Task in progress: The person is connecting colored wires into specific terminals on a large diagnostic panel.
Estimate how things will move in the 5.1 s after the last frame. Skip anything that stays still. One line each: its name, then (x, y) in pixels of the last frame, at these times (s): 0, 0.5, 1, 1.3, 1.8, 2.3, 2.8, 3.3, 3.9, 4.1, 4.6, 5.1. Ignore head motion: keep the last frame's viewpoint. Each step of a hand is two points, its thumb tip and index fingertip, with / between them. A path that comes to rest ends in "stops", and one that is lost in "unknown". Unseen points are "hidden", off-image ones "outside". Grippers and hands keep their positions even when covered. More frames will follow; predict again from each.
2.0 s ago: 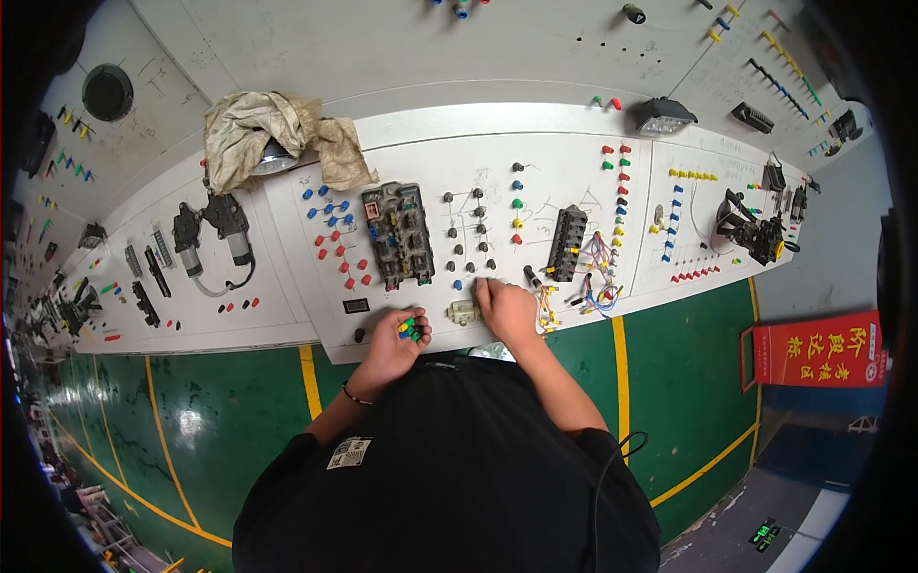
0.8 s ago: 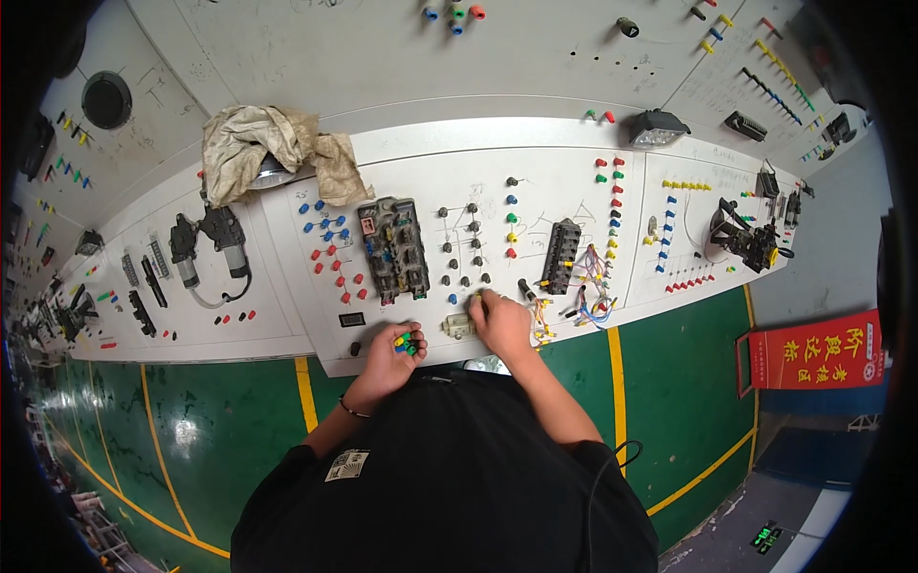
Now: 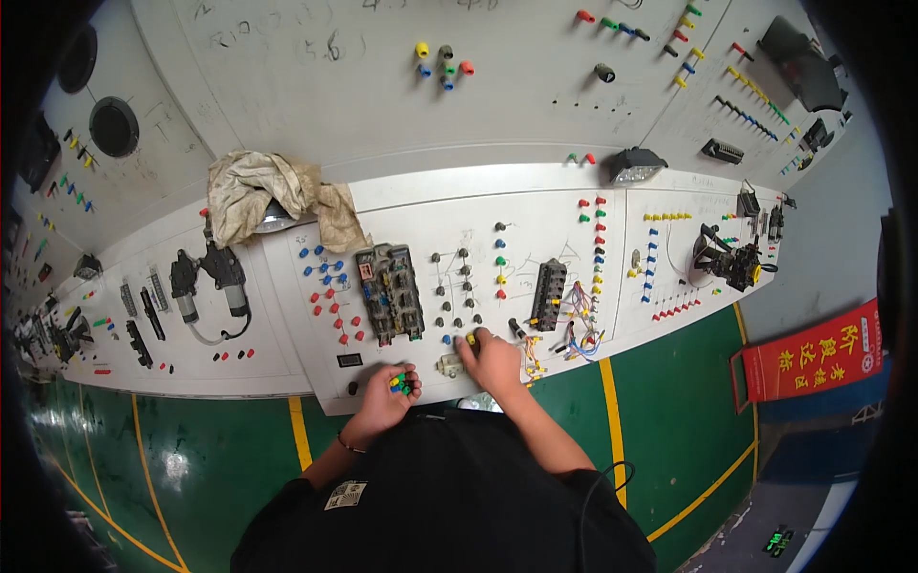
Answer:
handful of colored terminal caps: (400, 384) (398, 383) (399, 383) (400, 383) (399, 388) (390, 397) (377, 406) (371, 411) (372, 417) (371, 420) (384, 426) (521, 460)
left hand: (399, 368)/(410, 369) (396, 369)/(407, 370) (398, 369)/(407, 369) (398, 371)/(406, 369) (397, 375)/(406, 373) (390, 385)/(398, 384) (379, 390)/(386, 391) (376, 398)/(382, 398) (374, 403)/(384, 404) (373, 406)/(383, 408) (375, 410)/(405, 403) (518, 437)/(535, 436)
right hand: (465, 339)/(479, 346) (464, 340)/(479, 350) (465, 338)/(477, 344) (466, 337)/(479, 344) (464, 334)/(478, 342) (465, 335)/(479, 342) (470, 335)/(482, 341) (467, 332)/(485, 335) (477, 334)/(485, 336) (478, 339)/(486, 337) (472, 368)/(476, 367) (535, 463)/(531, 456)

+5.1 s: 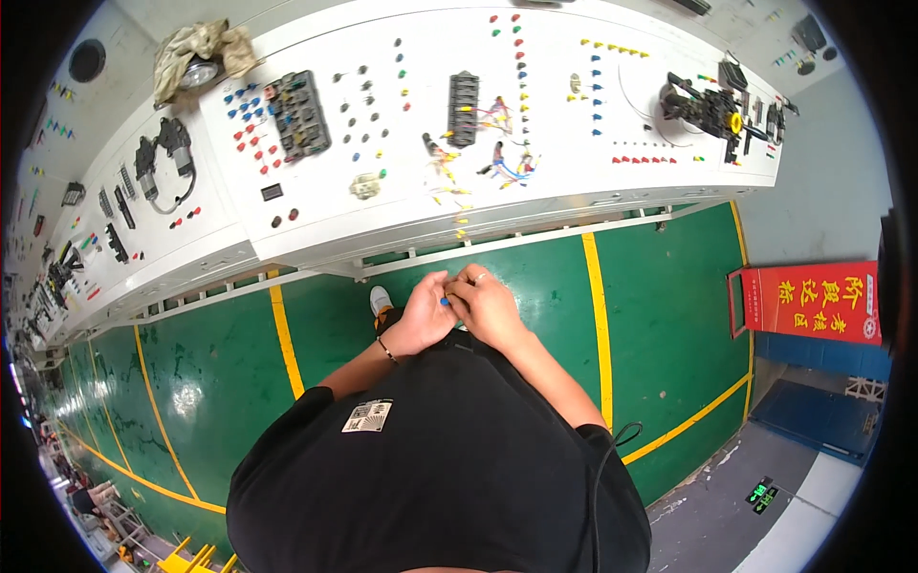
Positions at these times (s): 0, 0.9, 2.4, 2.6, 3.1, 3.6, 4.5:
handful of colored terminal caps: (446, 301) (549, 236) (504, 217) (503, 218) hidden hidden (500, 215)
yellow terminal cap: hidden (562, 218) (578, 132) (571, 137) (531, 160) stops
left hand: (442, 272)/(463, 272) (552, 213)/(562, 220) (502, 191)/(521, 191) (502, 190)/(521, 192) (504, 193)/(522, 196) (514, 190)/(521, 183) (506, 192)/(516, 187)
right hand: (455, 298)/(448, 287) (568, 224)/(566, 214) (582, 134)/(573, 131) (577, 137)/(569, 135) (535, 166)/(534, 160) (520, 174)/(516, 167) (529, 169)/(541, 169)

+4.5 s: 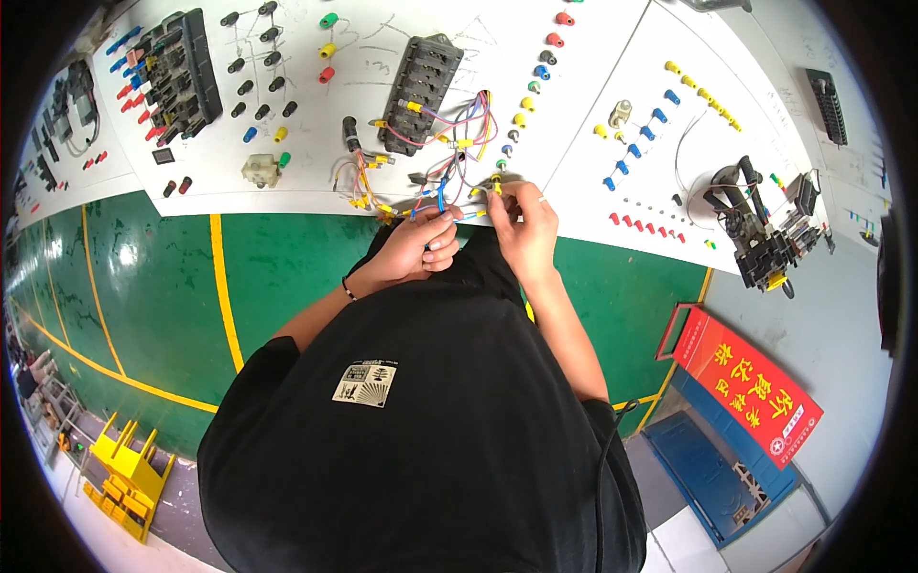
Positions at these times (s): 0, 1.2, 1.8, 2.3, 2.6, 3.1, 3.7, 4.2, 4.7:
handful of colored terminal caps: (427, 248) hidden (428, 251) (423, 246) (425, 247) (416, 239) (445, 300) (448, 320) (387, 312)
left hand: (449, 216)/(464, 216) (448, 219)/(462, 221) (449, 220)/(466, 217) (431, 221)/(454, 225) (432, 222)/(460, 228) (418, 220)/(430, 216) (444, 287)/(450, 281) (451, 309)/(459, 303) (381, 301)/(390, 296)
right hand: (493, 194)/(509, 203) (495, 181)/(508, 195) (492, 189)/(504, 204) (494, 183)/(506, 200) (493, 183)/(505, 192) (500, 171)/(501, 179) (487, 162)/(498, 166) (487, 163)/(498, 165) (500, 154)/(506, 156)

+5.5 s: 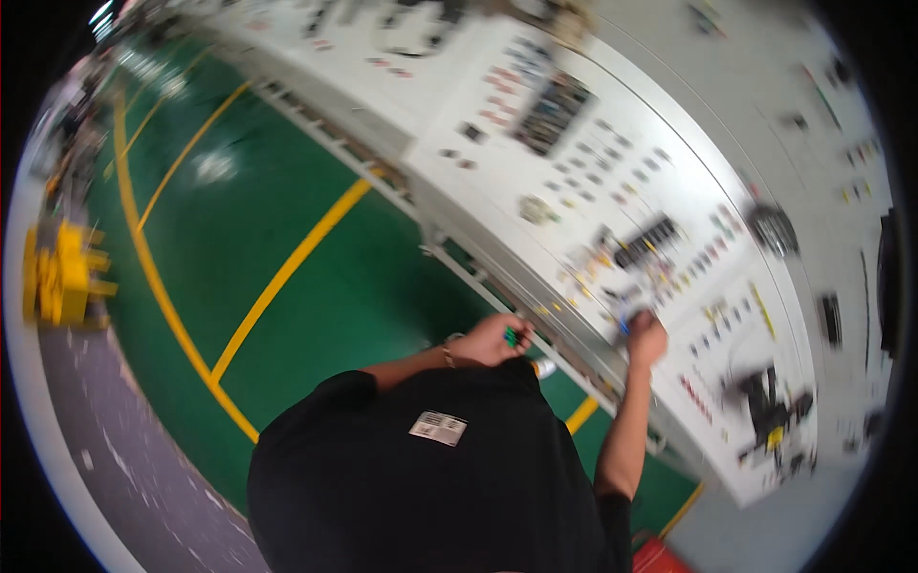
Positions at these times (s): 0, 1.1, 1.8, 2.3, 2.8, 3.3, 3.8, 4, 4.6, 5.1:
handful of colored terminal caps: (512, 337) (491, 341) (497, 339) (511, 337) stops
left hand: (520, 325)/(528, 327) (501, 331)/(509, 332) (509, 328)/(516, 331) (522, 328)/(527, 330) stops

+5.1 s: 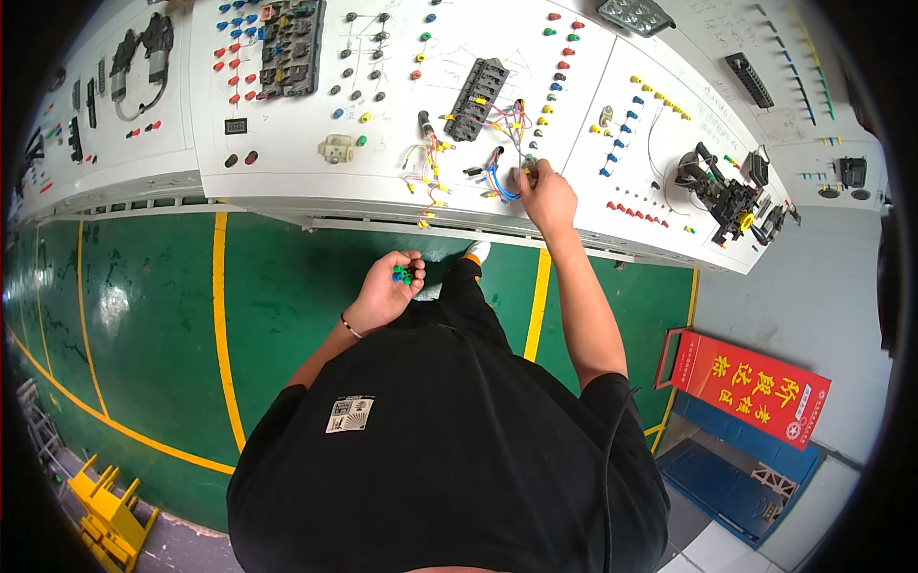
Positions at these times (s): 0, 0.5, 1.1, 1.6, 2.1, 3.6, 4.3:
handful of colored terminal caps: (402, 274) (411, 264) (409, 264) (412, 269) (411, 271) (390, 282) (453, 261)
black terminal cap: hidden (422, 261) (418, 261) (422, 268) (422, 269) (400, 276) (473, 255)
left hand: (408, 258)/(416, 256) (405, 239)/(440, 235) (404, 240)/(438, 236) (412, 246)/(442, 242) (412, 248)/(440, 245) (384, 266)/(414, 249) (457, 244)/(480, 240)
right hand: (524, 165)/(531, 183) (522, 171)/(530, 179) (520, 170)/(532, 175) (520, 170)/(533, 176) (520, 169)/(531, 177) (414, 279)/(405, 269) (478, 261)/(475, 251)

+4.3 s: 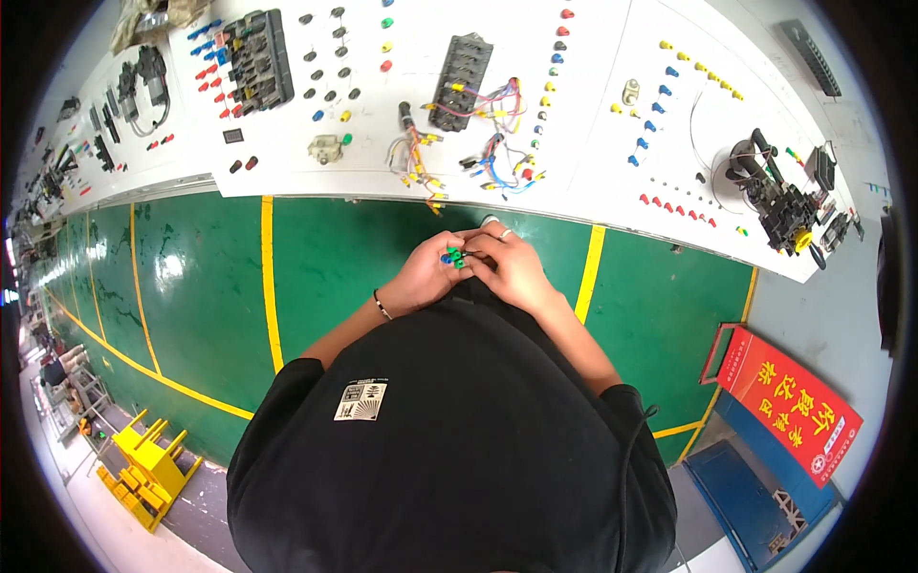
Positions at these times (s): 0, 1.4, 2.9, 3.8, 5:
handful of colored terminal caps: (453, 258) (435, 219) (431, 211) hidden (431, 216)
black terminal cap: (470, 255) (571, 87) hidden hidden hidden
left hand: (458, 240)/(486, 235) (447, 201)/(447, 211) (443, 191)/(433, 207) (452, 152)/(446, 169) (448, 202)/(446, 213)
right hand: (476, 261)/(472, 251) (568, 94)/(574, 88) (548, 113)/(565, 130) (538, 128)/(547, 136) (536, 120)/(549, 146)

